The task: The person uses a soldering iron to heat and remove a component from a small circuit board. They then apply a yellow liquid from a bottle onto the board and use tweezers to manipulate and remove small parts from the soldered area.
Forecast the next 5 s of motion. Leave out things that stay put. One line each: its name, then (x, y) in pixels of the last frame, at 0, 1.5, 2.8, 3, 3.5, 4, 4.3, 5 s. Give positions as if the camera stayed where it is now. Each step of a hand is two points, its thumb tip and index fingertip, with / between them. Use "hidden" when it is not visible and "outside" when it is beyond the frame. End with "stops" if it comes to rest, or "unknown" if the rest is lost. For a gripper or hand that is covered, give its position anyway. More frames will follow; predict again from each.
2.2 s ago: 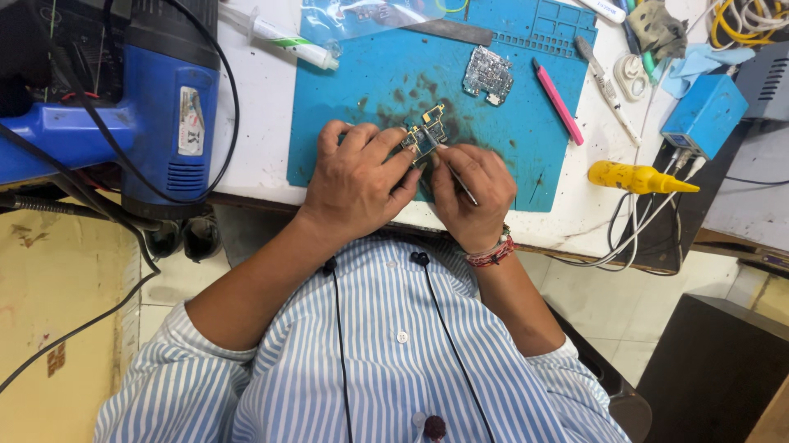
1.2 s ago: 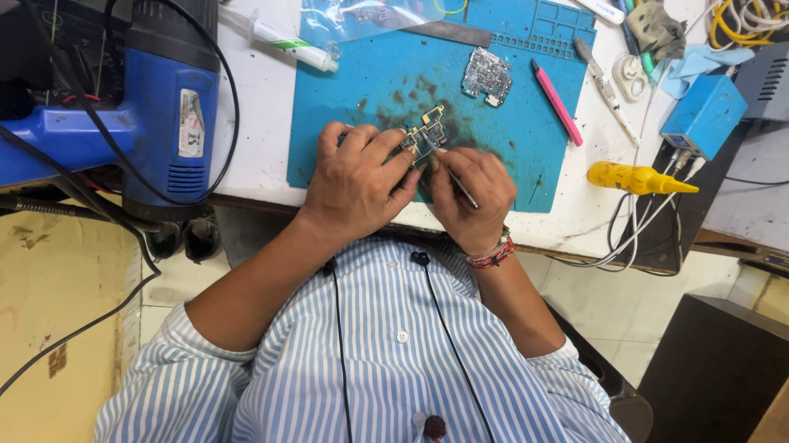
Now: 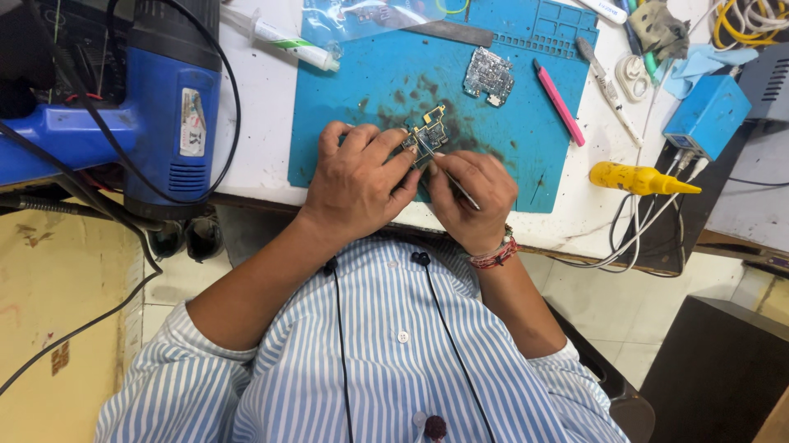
left hand: (416, 176)/(411, 152) (416, 176)/(412, 151) (416, 180)/(415, 137) (416, 181)/(413, 151) (417, 180)/(413, 130) stops
right hand: (437, 167)/(440, 159) (440, 162)/(447, 157) (442, 174)/(447, 173) (443, 174)/(448, 172) (444, 178)/(452, 173) (439, 181)/(444, 175) stops

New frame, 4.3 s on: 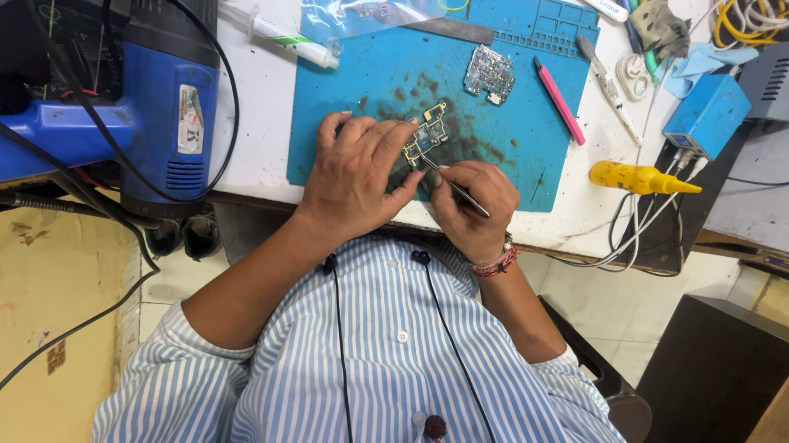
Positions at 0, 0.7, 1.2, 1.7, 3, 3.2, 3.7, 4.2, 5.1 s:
curved metal tweezers: (454, 186) (450, 189) (452, 189) (454, 187) (458, 183) (457, 183) (460, 182) (452, 188) (472, 178)
right hand: (439, 179)/(445, 171) (438, 180)/(443, 173) (437, 179)/(444, 173) (440, 179)/(447, 173) (444, 174)/(451, 170) (445, 175)/(451, 169) (444, 174)/(450, 168) (436, 179)/(443, 174) (457, 171)/(463, 163)

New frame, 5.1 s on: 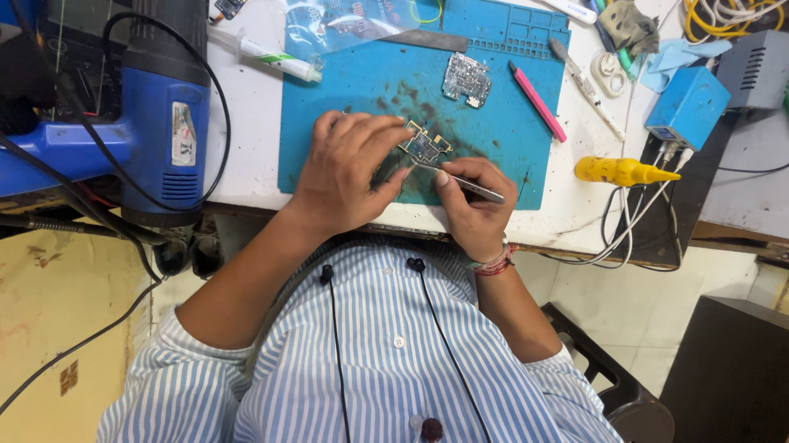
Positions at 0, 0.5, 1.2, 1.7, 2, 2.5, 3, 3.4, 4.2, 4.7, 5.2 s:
curved metal tweezers: (457, 180) (463, 176) (461, 176) (454, 175) (429, 161) (424, 157) (453, 170) (448, 173) (447, 173) (441, 175) (438, 178)
left hand: (403, 173)/(408, 129) (397, 166)/(396, 155) (356, 145)/(351, 161) (360, 134)/(357, 127) (368, 135)/(365, 120) (370, 140)/(371, 123) (387, 158)/(388, 133) (397, 170)/(401, 137) (394, 166)/(394, 138) stops
right hand: (443, 174)/(448, 166) (449, 172)/(454, 160) (448, 171)/(452, 164) (439, 172)/(445, 162) (414, 162)/(419, 148) (410, 156)/(413, 146) (435, 160)/(442, 159) (433, 163)/(442, 161) (431, 163)/(438, 161) (428, 168)/(435, 163) (429, 170)/(434, 165)

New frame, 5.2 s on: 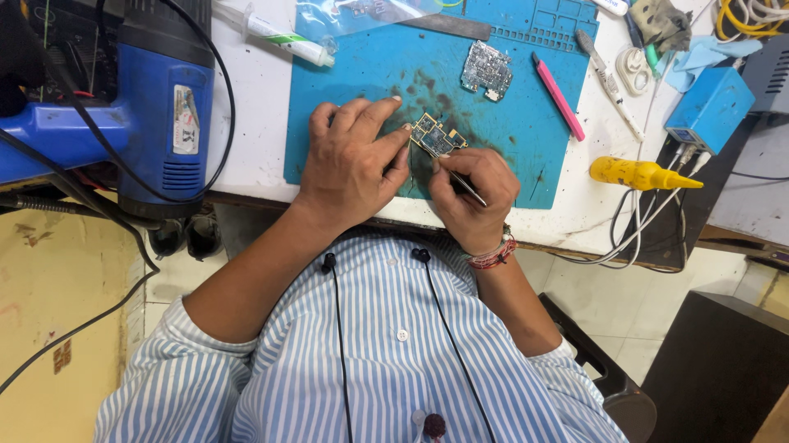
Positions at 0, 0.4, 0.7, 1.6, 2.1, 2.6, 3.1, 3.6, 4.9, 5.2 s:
curved metal tweezers: (451, 174) (449, 173) (451, 174) (478, 187) (469, 190) (466, 191) (479, 190) (528, 217) (517, 148) (521, 142)
yellow squeeze bottle: (637, 175) (637, 175) (637, 175) (637, 175) (637, 175) (637, 175) (637, 175) (637, 175) (490, 158) (490, 155)
right hand: (441, 165)/(447, 161) (440, 165)/(446, 161) (439, 166)/(445, 161) (467, 180)/(474, 176) (458, 184)/(466, 179) (456, 184)/(464, 180) (466, 181)/(475, 178) (528, 218)/(536, 205) (501, 173)/(496, 150) (504, 171)/(495, 146)

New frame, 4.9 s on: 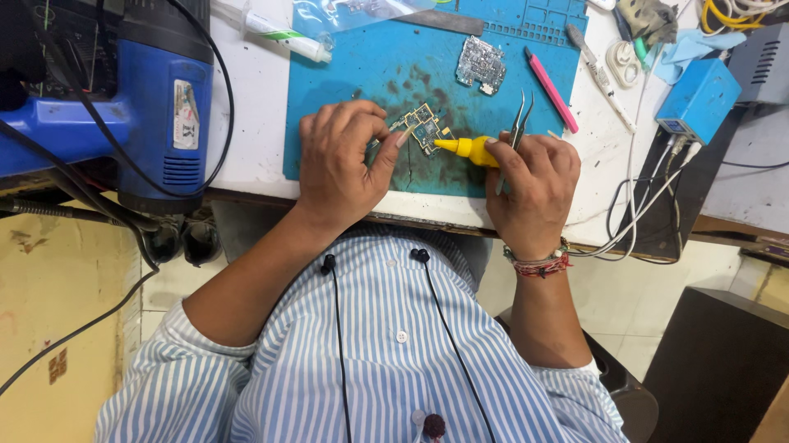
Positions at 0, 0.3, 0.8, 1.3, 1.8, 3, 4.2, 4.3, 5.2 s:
curved metal tweezers: (513, 141) (517, 135) (515, 138) (516, 139) (519, 143) (612, 202) (470, 60) (467, 53) (502, 132)
yellow squeeze bottle: (486, 151) (486, 148) (486, 148) (487, 148) (490, 152) (607, 174) stops
left hand: (403, 138)/(384, 137) (403, 141)/(386, 137) (403, 139)/(392, 137) (404, 138)/(386, 144) (405, 143)/(391, 142) (409, 152)/(402, 144) (408, 150)/(403, 141) (408, 150)/(403, 140) (417, 164)/(412, 153)
right hand: (497, 167)/(492, 143) (500, 165)/(491, 140) (499, 164)/(489, 144) (499, 164)/(490, 146) (500, 166)/(492, 147) (583, 180)/(638, 183) (455, 62)/(464, 42) (449, 56)/(458, 38) (480, 125)/(485, 116)

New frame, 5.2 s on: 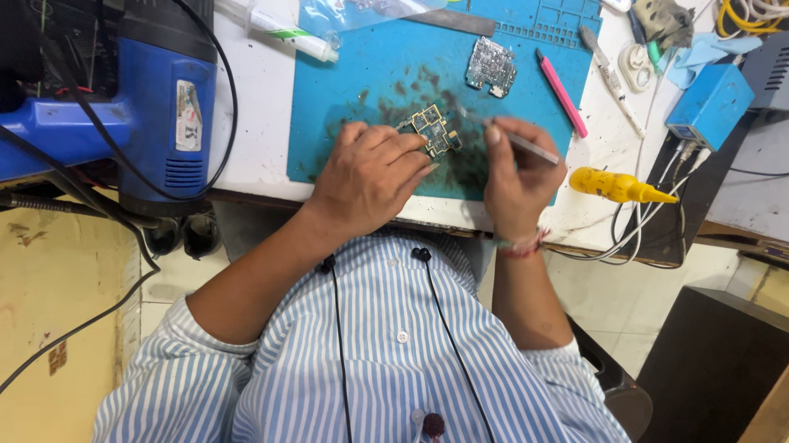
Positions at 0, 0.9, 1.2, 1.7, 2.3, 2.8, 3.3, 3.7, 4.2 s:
curved metal tweezers: (514, 139) (480, 176) (484, 178) (489, 170) (495, 175) (476, 186) (476, 183) stops
right hand: (492, 131)/(498, 122) (464, 168)/(470, 163) (466, 168)/(472, 164) (471, 162)/(473, 156) (474, 167)/(484, 155) (461, 174)/(468, 166) (459, 171)/(466, 163) stops

